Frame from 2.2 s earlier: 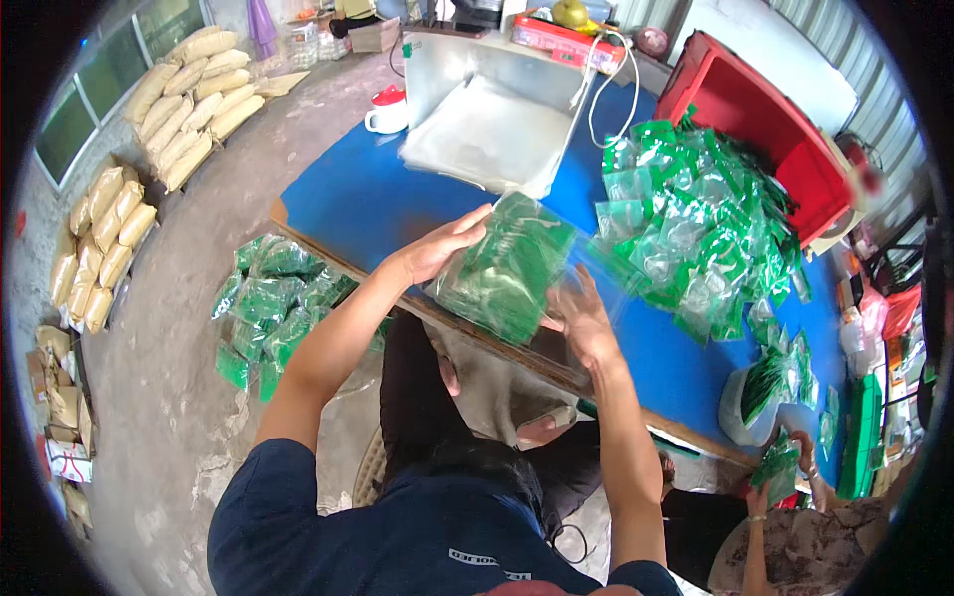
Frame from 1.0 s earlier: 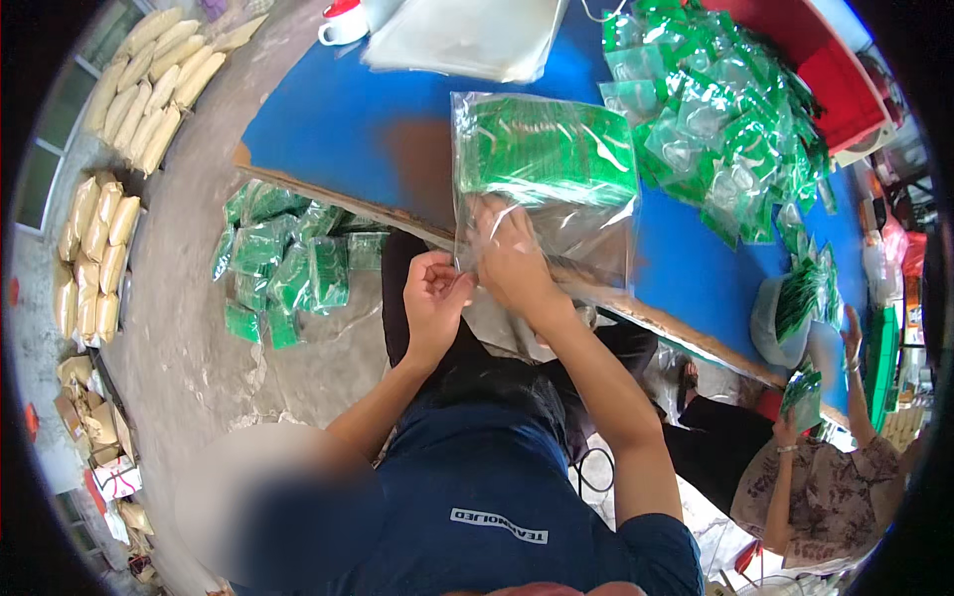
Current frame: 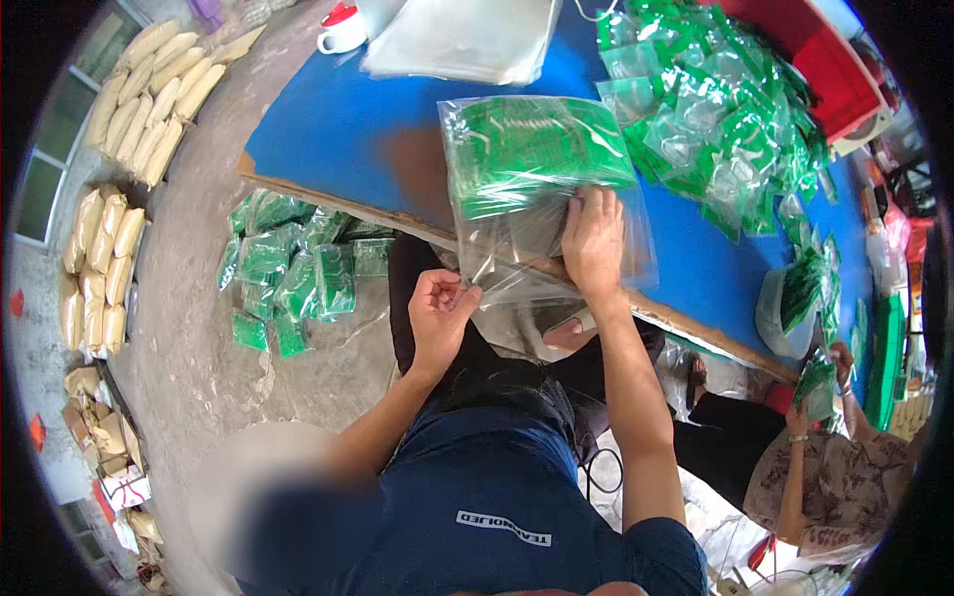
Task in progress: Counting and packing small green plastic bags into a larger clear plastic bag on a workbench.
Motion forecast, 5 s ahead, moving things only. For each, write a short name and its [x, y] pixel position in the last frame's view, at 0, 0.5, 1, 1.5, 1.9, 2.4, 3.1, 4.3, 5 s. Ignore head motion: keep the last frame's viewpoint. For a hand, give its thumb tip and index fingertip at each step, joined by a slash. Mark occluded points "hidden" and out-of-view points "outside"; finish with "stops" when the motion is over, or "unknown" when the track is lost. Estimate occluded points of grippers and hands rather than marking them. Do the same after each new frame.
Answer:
clear bag packed with green bags: [541, 182] [533, 183] [532, 185] [542, 186] [535, 182] [543, 190] [541, 190] [545, 195] [583, 142]
left hand: [477, 293]/[458, 280] [467, 294]/[447, 281] [426, 294]/[416, 284] [403, 188]/[397, 161] [503, 137]/[480, 97] unknown
right hand: [571, 212]/[580, 201] [478, 266]/[469, 239] [455, 316]/[461, 302] [458, 298]/[462, 289] [642, 398]/[646, 392] [476, 317]/[479, 295] [649, 472]/[654, 473] [635, 298]/[634, 286] [749, 116]/[741, 118]

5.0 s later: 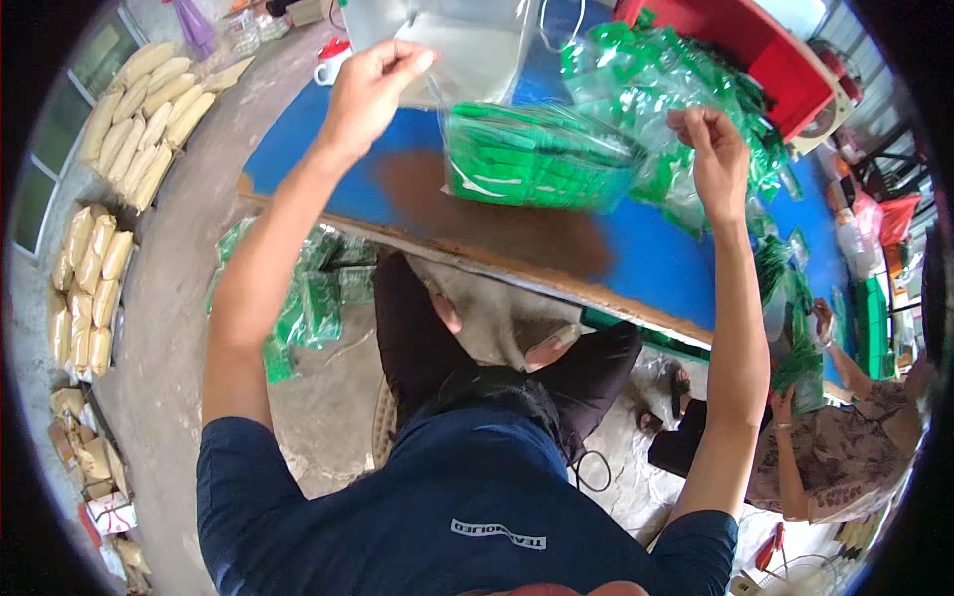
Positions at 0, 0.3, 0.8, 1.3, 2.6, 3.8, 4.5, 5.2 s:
clear bag packed with green bags: [543, 152] [556, 184] [557, 172] [555, 196] [518, 247] [269, 334] [265, 302] [264, 268]
stack of small green bags: [775, 268] [775, 268] [775, 268] [775, 268] [775, 268] hidden [800, 282] [554, 206]
left hand: [427, 59]/[434, 59] [452, 82]/[461, 86] [445, 74]/[453, 80] [436, 125]/[445, 131] [393, 190]/[377, 178] [267, 338]/[275, 321] [271, 247]/[277, 233] [530, 241]/[546, 199]
right hand: [689, 113]/[683, 116] [692, 144]/[683, 149] [702, 159]/[696, 159] [681, 183]/[669, 198] [551, 210]/[575, 193] [749, 235]/[800, 229] [815, 278]/[837, 256] [605, 214]/[610, 160]

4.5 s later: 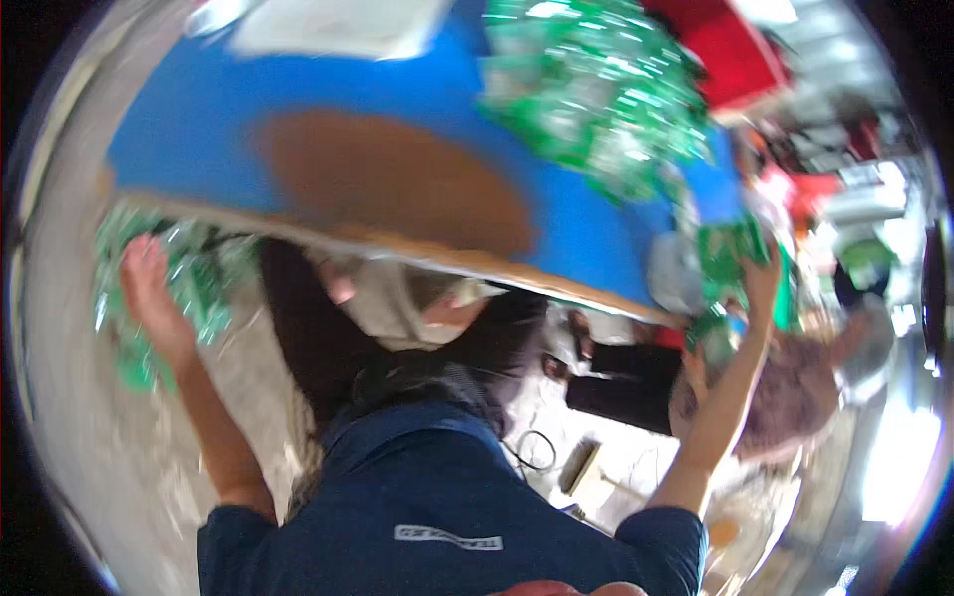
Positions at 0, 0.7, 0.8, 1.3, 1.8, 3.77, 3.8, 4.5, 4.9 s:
clear bag packed with green bags: [144, 308] [135, 272] stops
stack of small green bags: [730, 256] [477, 175] [472, 169] [456, 157] [451, 173] [581, 233] stops
left hand: [134, 261]/[139, 235] [445, 214]/[465, 160] [436, 214]/[451, 139] [442, 222]/[425, 111] [426, 226]/[426, 129] [449, 47]/[450, 39] [408, 15]/[401, 15] [323, 16]/[315, 23] outside
right hand: [745, 253]/[770, 236] [550, 193]/[549, 117] [474, 232]/[512, 131] [437, 229]/[480, 149] [440, 237]/[480, 164] [623, 237]/[591, 216] [618, 237]/[587, 217] stops

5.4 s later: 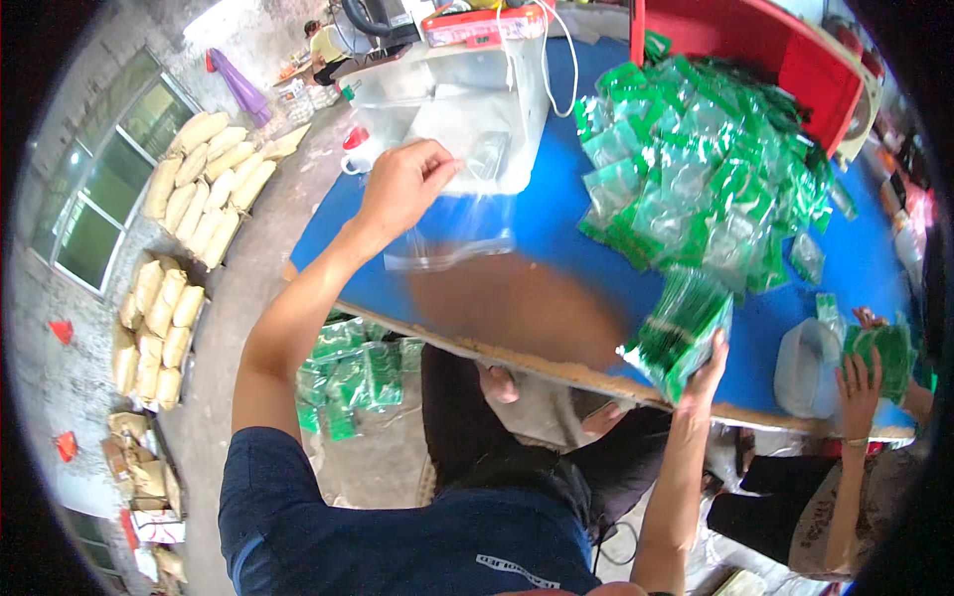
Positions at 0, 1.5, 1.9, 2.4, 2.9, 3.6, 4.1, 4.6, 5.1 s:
stack of small green bags: [678, 331] [597, 316] [602, 324] [574, 334] [557, 365] [564, 368] [579, 345] [577, 328] [553, 318]
large clear plastic bag: [452, 209] [586, 271] [565, 286] [561, 334] [594, 347] [599, 376] [594, 374] [592, 355] [561, 361]
left hand: [455, 158]/[444, 157] [583, 351]/[573, 353] [598, 408]/[584, 406] [641, 283]/[639, 267] [714, 353]/[711, 345] [514, 307]/[547, 302] [506, 294]/[548, 303] [531, 324]/[536, 315] [496, 287]/[508, 289]
right hand: [719, 331]/[698, 311] [591, 295]/[592, 281] [599, 294]/[601, 277] [571, 303]/[574, 284] [571, 317]/[583, 279] [585, 334]/[581, 312] [641, 314]/[589, 304] [653, 330]/[592, 313] [620, 329]/[600, 332]

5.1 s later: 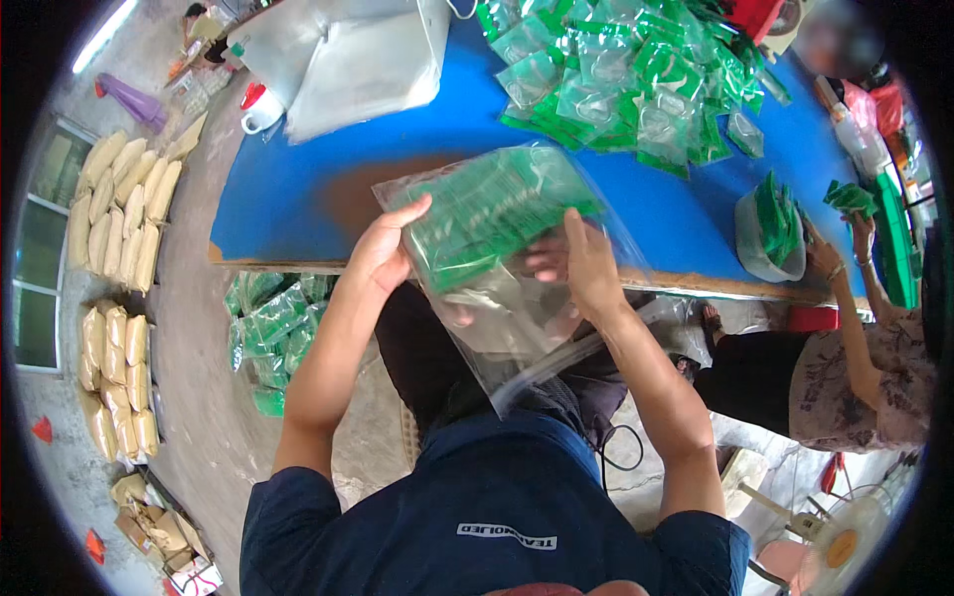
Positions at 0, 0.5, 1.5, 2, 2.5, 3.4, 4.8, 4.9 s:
stack of small green bags: [495, 213] [490, 185] [389, 168] stops
large clear plastic bag: [514, 261] [495, 231] [411, 208] stops
stack of small green bags: [775, 221] [775, 221] [590, 203] [599, 198] [595, 198] [574, 188] [647, 234] [641, 234]
left hand: [427, 197]/[440, 199] [495, 209]/[497, 158] [580, 240]/[558, 136] [589, 245]/[564, 138] [584, 244]/[568, 159] [571, 252]/[568, 187] [582, 225]/[606, 167] [579, 225]/[600, 164]
right hand: [569, 211]/[549, 222] [586, 291]/[591, 268] [600, 195]/[601, 162] [584, 242]/[625, 164] [581, 254]/[621, 174] [583, 249]/[648, 186] [660, 254]/[632, 214] [654, 249]/[627, 209]

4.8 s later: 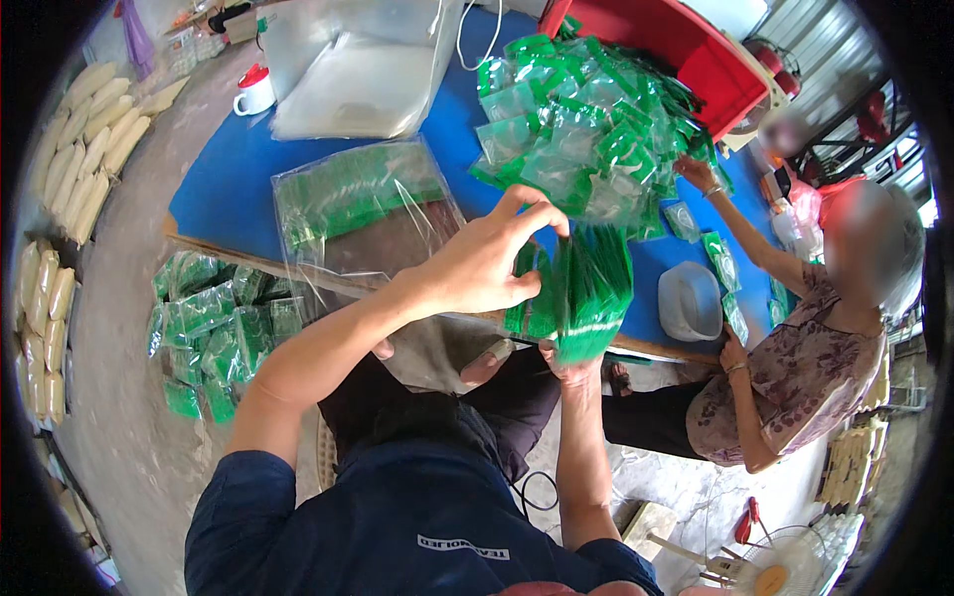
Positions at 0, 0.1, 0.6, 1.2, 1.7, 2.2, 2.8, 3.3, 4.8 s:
large clear plastic bag: [373, 231] [373, 231] [373, 231] [373, 231] [373, 231] [373, 231] [373, 231] [373, 231] [423, 232]
stack of small green bags: [578, 291] [572, 289] [577, 288] [567, 289] [568, 297] [555, 297] [531, 293] [563, 263] [413, 206]
left hand: [529, 274]/[560, 228] [527, 273]/[555, 224] [522, 270]/[544, 233] [517, 271]/[546, 253] [518, 280]/[522, 292] [529, 257]/[526, 259] [497, 239]/[505, 253] [416, 249]/[393, 201] [339, 169]/[329, 156]
right hand: [588, 307]/[568, 272] [584, 303]/[564, 267] [600, 305]/[571, 275] [598, 301]/[565, 288] [601, 300]/[564, 294] [600, 305]/[569, 292] [525, 316]/[583, 257] [553, 297]/[633, 255] [427, 192]/[428, 195]

